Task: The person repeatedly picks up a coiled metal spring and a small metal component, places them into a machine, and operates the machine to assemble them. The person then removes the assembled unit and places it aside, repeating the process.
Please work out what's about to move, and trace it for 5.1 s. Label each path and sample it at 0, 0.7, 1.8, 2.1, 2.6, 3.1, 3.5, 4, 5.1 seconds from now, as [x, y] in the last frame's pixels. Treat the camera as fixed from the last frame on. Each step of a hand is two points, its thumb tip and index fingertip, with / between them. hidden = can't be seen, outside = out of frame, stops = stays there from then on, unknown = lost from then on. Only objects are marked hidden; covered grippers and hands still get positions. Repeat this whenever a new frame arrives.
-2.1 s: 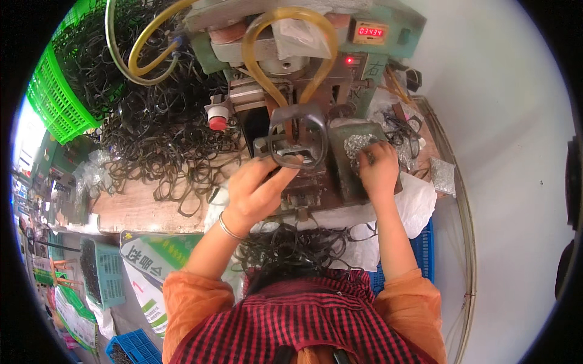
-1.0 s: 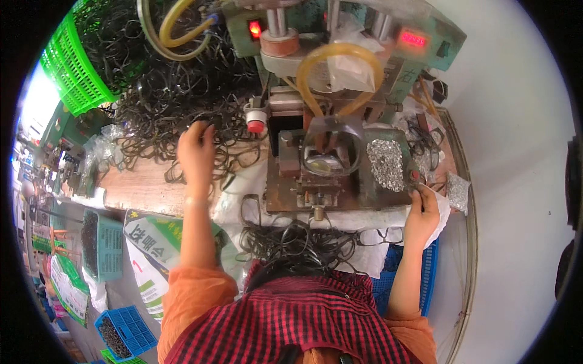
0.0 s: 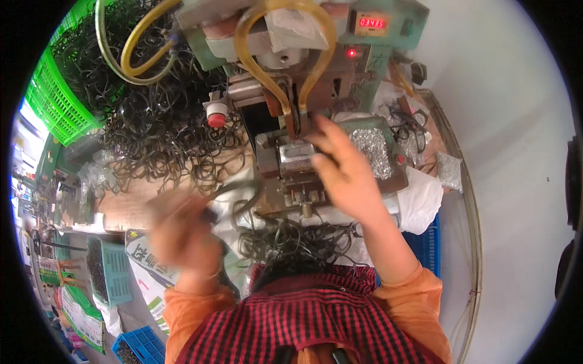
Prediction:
black eyeglass frame: [214, 198] [307, 140] [300, 146] [293, 125] [298, 188] hidden hidden hidden hidden
black eyeglass frame: hidden hidden [184, 123] [220, 156] [231, 148] [308, 134] [295, 141] [290, 136] [303, 140]
left hand: [181, 204]/[184, 205] [296, 161]/[304, 154] [195, 149]/[195, 142] [229, 189]/[232, 186] [244, 178]/[249, 180] [285, 167]/[299, 157] [289, 165]/[298, 160] [232, 199]/[240, 190] [223, 135]/[223, 131]
right hand: [322, 156]/[328, 123] [377, 146]/[381, 143] [346, 153]/[347, 141] [313, 143]/[328, 118] [367, 155]/[372, 142] [379, 149]/[384, 146] [392, 144]/[395, 138] [390, 148]/[392, 143] [316, 142]/[327, 120]

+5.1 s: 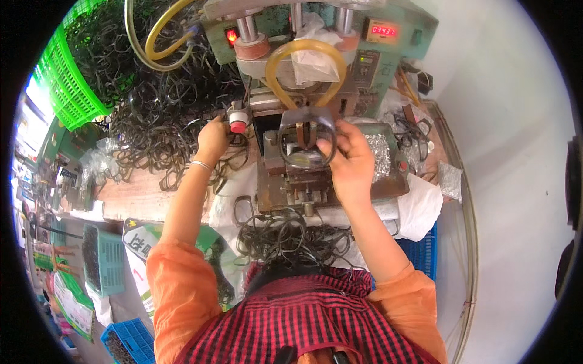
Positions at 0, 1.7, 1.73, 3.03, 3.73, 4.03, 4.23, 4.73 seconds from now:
black eyeglass frame: hidden [351, 140] [353, 139] [306, 143] [311, 192] hidden hidden hidden
black eyeglass frame: hidden hidden hidden [206, 173] [234, 142] [308, 139] [302, 141] [327, 144]
left hand: [227, 134]/[226, 130] [271, 193]/[283, 174] [255, 201]/[262, 185] [214, 172]/[198, 150] [243, 166]/[244, 161] [295, 162]/[308, 153] [295, 162]/[305, 155] [168, 193]/[165, 184]
right hand: [318, 144]/[330, 124] [380, 148]/[379, 139] [383, 147]/[382, 140] [316, 144]/[326, 121] [358, 170]/[358, 153] [367, 149]/[372, 144] [376, 149]/[379, 147] [371, 150]/[373, 145]

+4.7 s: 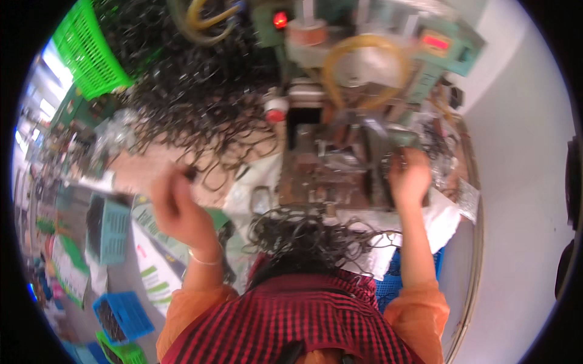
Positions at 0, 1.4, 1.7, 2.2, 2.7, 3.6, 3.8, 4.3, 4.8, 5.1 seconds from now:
black eyeglass frame: [355, 144] [331, 148] hidden hidden hidden hidden hidden hidden hidden hidden
black eyeglass frame: hidden [197, 211] [229, 146] [270, 134] [337, 138] [347, 144] [347, 144] [338, 139] hidden hidden
black eyeglass frame: hidden hidden hidden hidden hidden [201, 157] [207, 158] [299, 154] [251, 140] [348, 126]
left hand: [187, 175]/[184, 165] [195, 179]/[199, 185] [238, 175]/[241, 173] [288, 184]/[308, 177] [327, 160]/[337, 154] [230, 150]/[231, 145] [225, 164]/[227, 158] [284, 188]/[287, 189] [245, 176]/[245, 177] [322, 160]/[339, 154]
right hand: [399, 156]/[401, 152] [349, 144]/[357, 120] [398, 165]/[403, 145] [402, 168]/[405, 164] [393, 164]/[397, 157] [431, 196]/[433, 191] [427, 205]/[429, 199] [355, 149]/[365, 132] [371, 157]/[377, 135] [401, 163]/[405, 159]

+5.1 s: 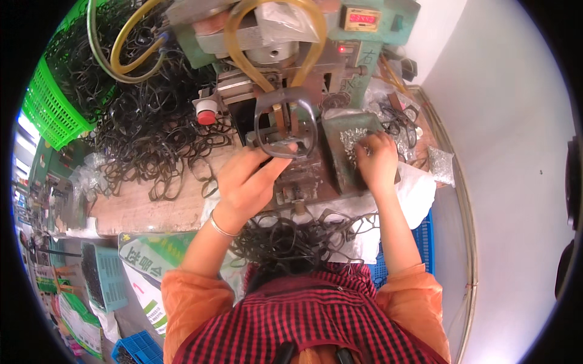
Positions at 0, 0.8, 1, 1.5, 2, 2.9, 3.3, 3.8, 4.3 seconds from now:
black eyeglass frame: [285, 126] [291, 140] [291, 140] [291, 140] [271, 132] hidden hidden hidden hidden
black eyeglass frame: [204, 177] [204, 177] [209, 177] [202, 179] [177, 215] [277, 143] [294, 142] [287, 131] [306, 136]
left hand: [276, 163]/[289, 153] [174, 169]/[177, 162] [201, 176]/[203, 172] [208, 180]/[205, 172] [174, 174]/[163, 166] [279, 163]/[290, 153] [279, 173]/[292, 156] [274, 162]/[291, 149] [227, 173]/[228, 163]
right hand: [362, 147]/[366, 142] [369, 140]/[371, 135] [378, 152]/[378, 145] [325, 142]/[327, 127] [292, 141]/[297, 118] [369, 141]/[373, 139] [372, 162]/[374, 159] [375, 148]/[377, 145] [380, 152]/[380, 145]

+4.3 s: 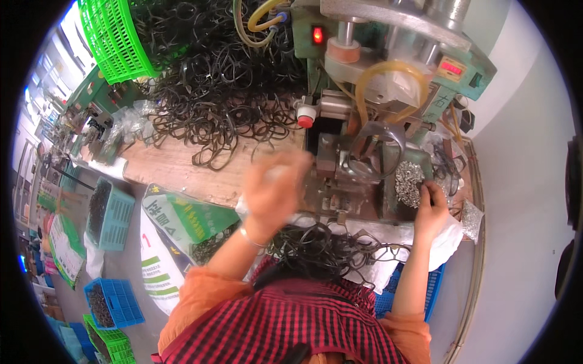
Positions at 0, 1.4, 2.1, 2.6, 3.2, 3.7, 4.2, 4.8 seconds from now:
black eyeglass frame: [375, 153] [346, 149] [363, 144] [367, 147] [346, 177] hidden hidden hidden
black eyeglass frame: hidden [246, 173] [140, 185] [170, 191] [133, 245] [286, 80] [363, 148] [355, 149]
left hand: [291, 163]/[298, 153] [254, 168]/[239, 160] [153, 207]/[154, 193] [165, 170]/[147, 172] [177, 160]/[175, 172] [287, 120]/[287, 121] [333, 171]/[354, 167] [343, 170]/[355, 166]
right hand: [424, 187]/[426, 181] [365, 153]/[372, 134] [413, 161]/[414, 157] [377, 148]/[381, 142] [378, 156]/[393, 141] [359, 159]/[377, 140] [413, 186]/[418, 185] [424, 171]/[426, 168]

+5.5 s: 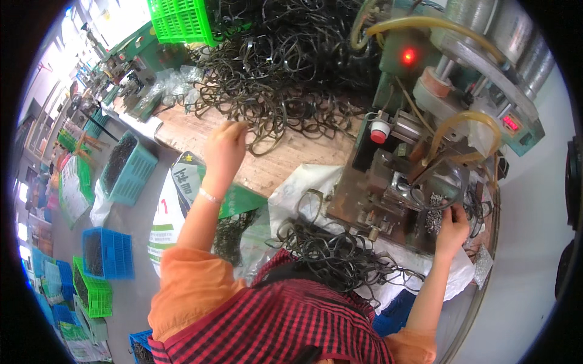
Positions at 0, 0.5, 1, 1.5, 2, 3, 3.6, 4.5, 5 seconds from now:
black eyeglass frame: [435, 185] [435, 185] [415, 179] hidden hidden hidden hidden hidden hidden
black eyeglass frame: hidden [279, 149] [331, 174] [360, 143] [390, 171] [422, 187] [401, 154] hidden hidden
black eyeglass frame: hidden hidden hidden hidden hidden [300, 130] [324, 135] [393, 169] [429, 187]
left hand: [246, 132]/[245, 130] [291, 144]/[290, 143] [348, 199]/[359, 199] [359, 183]/[372, 184] [388, 194]/[403, 195] [310, 137]/[300, 134] [349, 175]/[348, 178] [385, 191]/[411, 190] [269, 146]/[272, 138]
right hand: [447, 207]/[450, 203] [456, 255]/[461, 248] [418, 185]/[432, 172] [431, 207]/[442, 195] [433, 214]/[439, 208] [455, 240]/[459, 235] [418, 179]/[431, 165] [447, 211]/[450, 210] [453, 226]/[457, 222]

